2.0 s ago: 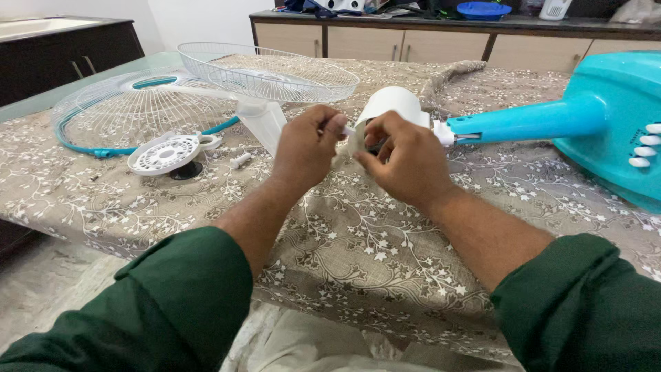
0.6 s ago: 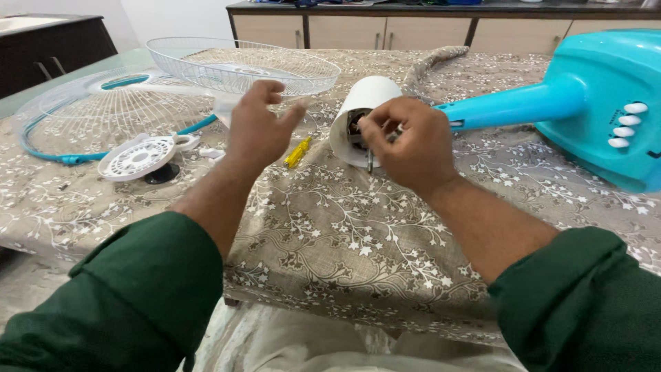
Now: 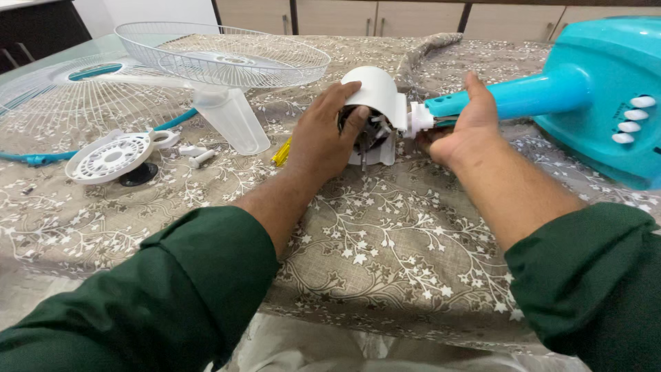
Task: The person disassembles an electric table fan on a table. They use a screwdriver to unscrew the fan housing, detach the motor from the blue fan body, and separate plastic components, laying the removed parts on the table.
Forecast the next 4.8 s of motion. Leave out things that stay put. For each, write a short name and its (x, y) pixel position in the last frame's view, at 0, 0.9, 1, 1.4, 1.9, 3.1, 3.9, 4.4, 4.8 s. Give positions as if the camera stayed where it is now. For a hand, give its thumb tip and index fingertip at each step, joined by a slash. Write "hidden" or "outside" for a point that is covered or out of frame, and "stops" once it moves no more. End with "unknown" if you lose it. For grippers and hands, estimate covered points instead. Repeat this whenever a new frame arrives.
blue fan body: (571, 91) (586, 68) (585, 65) (592, 63) (597, 66) (597, 86) (601, 88) (602, 89) (596, 85)
white plastic motor cover: (372, 95) (375, 90) (375, 92) (378, 102) (340, 86) (357, 55) (371, 67) stops
metal fan motor with shaft: (370, 128) (369, 126) (371, 133) (383, 150) (386, 131) (393, 120) (393, 122) (396, 128) (388, 121)
left hand: (367, 109)/(356, 82) (339, 86)/(333, 86) (337, 85)/(347, 96) (353, 92)/(364, 102) (330, 68)/(321, 79) (345, 31)/(324, 46) (341, 51)/(342, 84) (387, 168)/(360, 94) (380, 155)/(366, 91)
right hand: (472, 73)/(438, 94) (479, 73)/(454, 80) (486, 72)/(453, 79) (484, 66)/(446, 77) (492, 67)/(463, 80) (502, 71)/(459, 87) (459, 81)/(436, 91) (486, 79)/(468, 91) (489, 82)/(468, 90)

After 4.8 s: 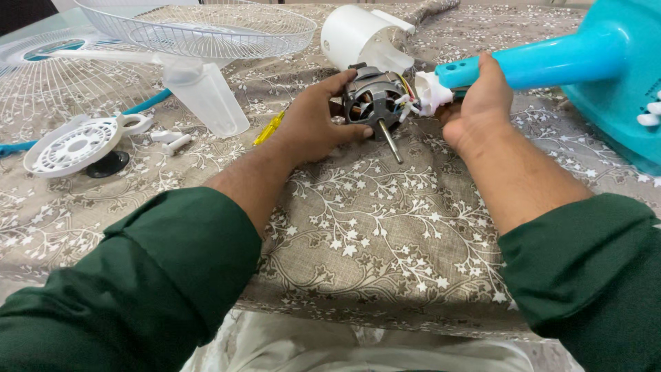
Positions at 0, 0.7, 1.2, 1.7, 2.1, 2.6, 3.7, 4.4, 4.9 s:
blue fan body: (604, 54) (567, 53) (563, 63) (559, 65) (559, 65) (559, 65) (554, 61) (567, 71) (537, 53)
metal fan motor with shaft: (372, 99) (342, 99) (335, 115) (338, 120) (338, 120) (338, 120) (334, 107) (328, 137) (343, 127)
yellow screwdriver: (271, 127) hidden hidden (250, 149) (340, 87) (493, 78) (481, 78) (518, 72) (434, 27)
left hand: (370, 138)/(353, 68) (349, 130)/(321, 64) (272, 134)/(264, 111) (254, 119)/(243, 110) (307, 77)/(317, 85) (372, 68)/(334, 60) (345, 120)/(292, 70) (337, 91)/(275, 60) (397, 95)/(381, 93)
right hand: (487, 55)/(465, 64) (418, 74)/(413, 86) (409, 87)/(404, 91) (428, 82)/(420, 96) (371, 99)/(382, 82) (519, 41)/(505, 59) (523, 44)/(487, 60) (556, 32)/(506, 62) (430, 0)/(430, 6)

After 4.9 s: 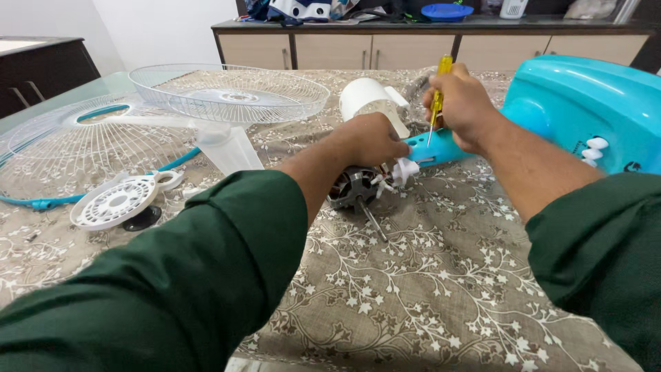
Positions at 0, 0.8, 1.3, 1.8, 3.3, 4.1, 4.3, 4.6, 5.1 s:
yellow screwdriver: (438, 99) (424, 94) (426, 94) (425, 93) (413, 95) stops
left hand: (406, 154)/(390, 151) (407, 150)/(396, 148) (409, 150)/(397, 147) (409, 151)/(398, 146) (412, 89)/(417, 81) (421, 79)/(425, 70) (413, 80)/(425, 74) (418, 85)/(410, 87) (411, 71)/(423, 59)
right hand: (432, 73)/(432, 77) (416, 85)/(424, 81) (415, 87)/(429, 77) (413, 91)/(428, 78) (412, 112)/(407, 109) (411, 117)/(409, 117) (411, 120)/(412, 123) stops

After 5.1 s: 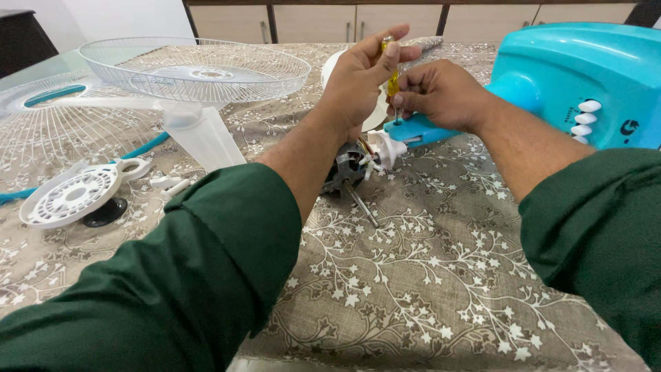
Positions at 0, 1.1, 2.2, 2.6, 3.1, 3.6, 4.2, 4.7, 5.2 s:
yellow screwdriver: (393, 79) (388, 76) (382, 82) (376, 81) (372, 77) stops
left hand: (392, 46)/(405, 32) (401, 61)/(383, 61) (406, 75)/(384, 71) (379, 52)/(377, 61) (383, 53)/(374, 30) (377, 65)/(364, 42) (378, 63)/(368, 43) (378, 63)/(367, 39) (386, 61)/(371, 47)
right hand: (393, 101)/(392, 105) (395, 109)/(388, 104) (422, 87)/(433, 77) (452, 116)/(406, 120) (462, 111)/(390, 122) (463, 112)/(399, 125) (449, 111)/(402, 123) (436, 112)/(398, 124) (440, 111)/(396, 125)

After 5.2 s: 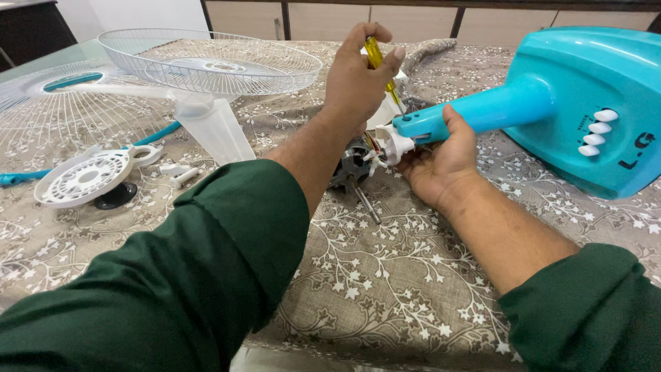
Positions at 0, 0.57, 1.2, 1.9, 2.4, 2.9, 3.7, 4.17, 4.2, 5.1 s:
left hand: (402, 55)/(388, 41) (396, 49)/(390, 30) (386, 52)/(388, 43) (393, 56)/(381, 34) (391, 48)/(381, 22) (388, 49)/(387, 22) (390, 49)/(387, 24) (388, 50)/(382, 19) (385, 48)/(382, 19) (387, 61)/(381, 24)
right hand: (452, 107)/(407, 120) (456, 107)/(411, 122) (471, 110)/(404, 137) (472, 111)/(406, 138) (474, 112)/(405, 134) stops

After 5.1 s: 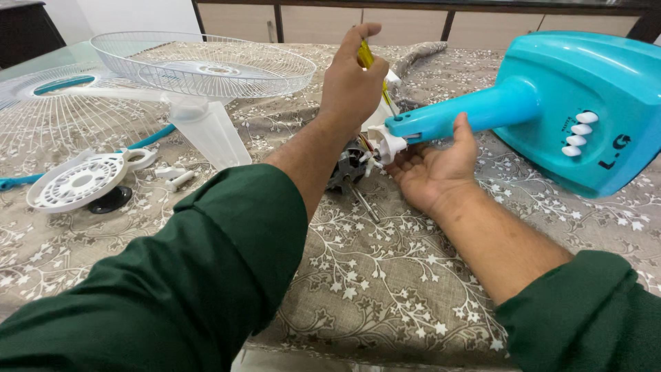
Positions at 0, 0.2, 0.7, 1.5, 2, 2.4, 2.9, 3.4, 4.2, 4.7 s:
blue fan body: (518, 101) (520, 101) (520, 99) (516, 99) (528, 100) (524, 104) (515, 106) (509, 120) stops
metal fan motor with shaft: (349, 166) (349, 166) (349, 166) (349, 166) (343, 163) (342, 167) (345, 175) (328, 165) stops
yellow screwdriver: (378, 77) (377, 77) (380, 77) (371, 88) (357, 105) (399, 96) (341, 98) (273, 100) (133, 196) (188, 192)
small metal nut: hidden hidden hidden hidden hidden hidden hidden hidden (236, 228) (243, 206)
left hand: (380, 65)/(373, 29) (383, 59)/(372, 20) (384, 65)/(378, 39) (355, 58)/(342, 47) (349, 57)/(341, 40) (400, 121)/(386, 100) (397, 109)/(383, 112) (287, 107)/(277, 101) (150, 210)/(135, 202) (213, 194)/(207, 188)
right hand: (467, 114)/(400, 134) (468, 114)/(400, 132) (456, 118)/(404, 136) (440, 110)/(413, 146) (451, 108)/(432, 152) (447, 112)/(421, 136) (427, 117)/(407, 146) (412, 135)/(433, 139) (231, 213)/(210, 209) (274, 149)/(242, 179)

